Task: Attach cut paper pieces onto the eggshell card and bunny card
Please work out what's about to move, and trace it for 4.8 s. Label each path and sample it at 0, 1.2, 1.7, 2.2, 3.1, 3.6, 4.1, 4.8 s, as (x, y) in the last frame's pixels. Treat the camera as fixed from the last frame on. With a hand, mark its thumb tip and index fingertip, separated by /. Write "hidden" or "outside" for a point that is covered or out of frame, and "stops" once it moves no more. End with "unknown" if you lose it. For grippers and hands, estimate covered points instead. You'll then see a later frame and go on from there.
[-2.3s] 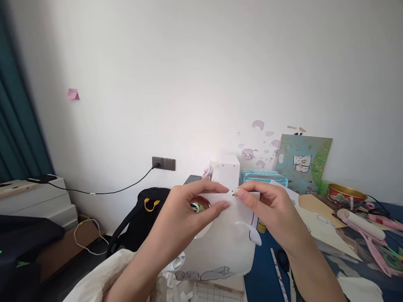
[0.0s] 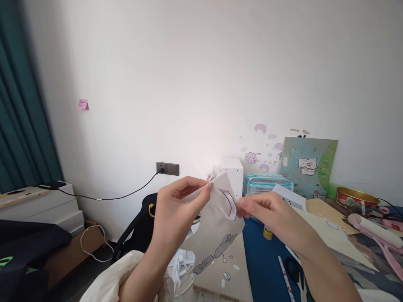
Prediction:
cream card sheet with cut-out holes and bunny figures: (213, 226) (231, 259) (223, 250) (238, 253) (248, 265) (249, 257) (244, 241) (242, 246)
lavender crescent paper cutout: (232, 206) (256, 234) (242, 215) (238, 209) (239, 219) (233, 208) (235, 208) (245, 204)
left hand: (212, 185)/(211, 191) (232, 202)/(238, 200) (227, 195)/(225, 203) (223, 189)/(222, 197) (239, 207)/(238, 216) (234, 205)/(230, 204) (240, 204)/(237, 207) (221, 187)/(208, 213)
right hand: (239, 195)/(239, 222) (241, 199)/(243, 213) (247, 189)/(246, 213) (239, 208)/(240, 226) (244, 218)/(247, 241) (251, 215)/(249, 224) (241, 206)/(246, 221) (241, 200)/(245, 214)

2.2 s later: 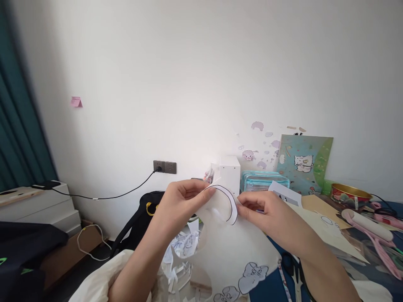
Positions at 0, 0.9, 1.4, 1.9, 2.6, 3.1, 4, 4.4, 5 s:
cream card sheet with cut-out holes and bunny figures: (233, 250) (243, 262) (243, 254) (239, 238) (237, 243) (237, 239) (218, 235) (214, 227) (220, 195)
lavender crescent paper cutout: (234, 207) (235, 217) (229, 206) (231, 206) (240, 202) (250, 207) (230, 201) (226, 198) (245, 177)
left hand: (218, 187)/(217, 195) (234, 205)/(233, 214) (229, 203)/(226, 202) (235, 202)/(233, 205) (216, 185)/(204, 211) (225, 196)/(228, 205) (214, 181)/(212, 191) (209, 178)/(208, 186) (206, 176)/(200, 163)
right hand: (234, 205)/(235, 224) (239, 215)/(241, 238) (246, 212)/(244, 221) (236, 203)/(242, 219) (236, 197)/(241, 212) (238, 191)/(240, 198) (230, 207)/(246, 215) (219, 219)/(225, 218) (223, 198)/(223, 192)

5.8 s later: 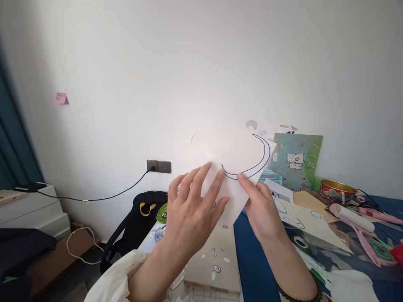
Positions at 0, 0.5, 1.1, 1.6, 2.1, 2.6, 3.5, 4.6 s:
cream card sheet with cut-out holes and bunny figures: (224, 178) (219, 181) (206, 191) (206, 197) (218, 219) (219, 222) (226, 206) (225, 252)
lavender crescent paper cutout: (262, 163) (253, 165) (226, 173) (225, 174) (242, 204) (253, 218) hidden (257, 240)
left hand: (224, 195)/(224, 173) (204, 181)/(193, 157) unknown
right hand: (239, 172)/(229, 177) (230, 177)/(225, 192) (218, 186)/(218, 193) (217, 192)/(218, 197) (237, 176)/(232, 179) (244, 193)/(243, 198) (236, 203)/(239, 205) (234, 200)/(231, 196)

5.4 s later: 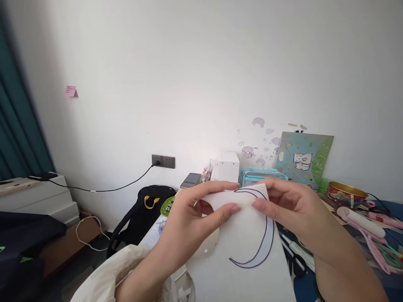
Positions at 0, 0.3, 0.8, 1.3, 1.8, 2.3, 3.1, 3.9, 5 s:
cream card sheet with cut-out holes and bunny figures: (236, 256) (236, 259) (233, 257) (231, 253) (230, 253) (231, 254) (226, 249) (219, 229) (238, 204)
lavender crescent paper cutout: (268, 238) (268, 245) (261, 239) (256, 234) (257, 230) (257, 229) (246, 223) (230, 200) (216, 183)
left hand: (240, 206)/(240, 191) (238, 207)/(241, 194) (232, 196)/(235, 200) (234, 196)/(235, 203) (232, 200)/(235, 202) (235, 199)/(237, 205) (228, 192)/(227, 199) (219, 181)/(214, 188) (220, 182)/(217, 186)
right hand: (250, 200)/(246, 198) (249, 201)/(248, 208) (243, 200)/(248, 211) (240, 196)/(245, 213) (243, 194)/(244, 210) (243, 197)/(246, 212) (236, 195)/(240, 211) (228, 208)/(243, 215) (250, 179)/(246, 181)

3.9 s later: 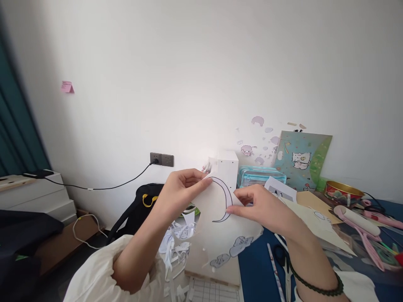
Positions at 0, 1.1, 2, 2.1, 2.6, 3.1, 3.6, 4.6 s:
cream card sheet with cut-out holes and bunny figures: (217, 228) (237, 203) (251, 164) (253, 163) (243, 168) (231, 164) (223, 167) (219, 193)
lavender crescent paper cutout: (229, 199) (215, 182) (221, 176) (222, 177) (213, 189) (208, 192) (213, 195) (226, 217)
left hand: (218, 179)/(213, 186) (219, 180)/(216, 185) (226, 181)/(221, 192) (228, 184)/(221, 196) (223, 184)/(215, 192) (218, 179)/(218, 179) (219, 183)/(216, 179) (217, 223)/(216, 223)
right hand: (227, 207)/(242, 214) (250, 178)/(245, 180) (227, 176)/(231, 160) (226, 177)/(230, 161) (224, 178)/(224, 174) (226, 176)/(220, 178) (228, 178)/(226, 187) (245, 218)/(243, 224)

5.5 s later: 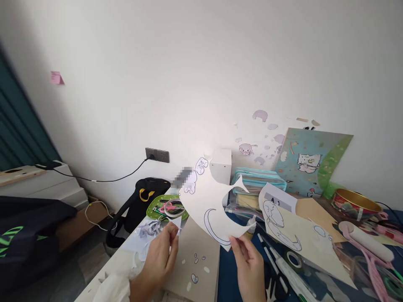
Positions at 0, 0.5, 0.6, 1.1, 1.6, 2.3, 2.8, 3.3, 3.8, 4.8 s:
cream card sheet with cut-out holes and bunny figures: (209, 201) (201, 205) (202, 206) (203, 206) (202, 205) (214, 197) (218, 169) (221, 186) (225, 207) (226, 209)
lavender crescent paper cutout: (211, 232) (204, 239) (205, 240) (205, 242) (204, 239) (220, 232) (242, 197) (251, 212) (262, 232) (264, 233)
left hand: (176, 237)/(176, 243) (174, 231)/(173, 241) (173, 230)/(174, 240) (169, 234)/(172, 243) (179, 240)/(181, 240) (179, 245)/(178, 254) (140, 185)/(130, 196) (157, 212)/(147, 232) (159, 224)/(151, 249) (162, 234)/(153, 255)
right hand: (231, 236)/(226, 237) (226, 242)/(221, 248) (226, 243)/(221, 247) (226, 246)/(225, 254) (226, 247)/(225, 250) (243, 235)/(242, 233) (266, 193)/(268, 188) unknown

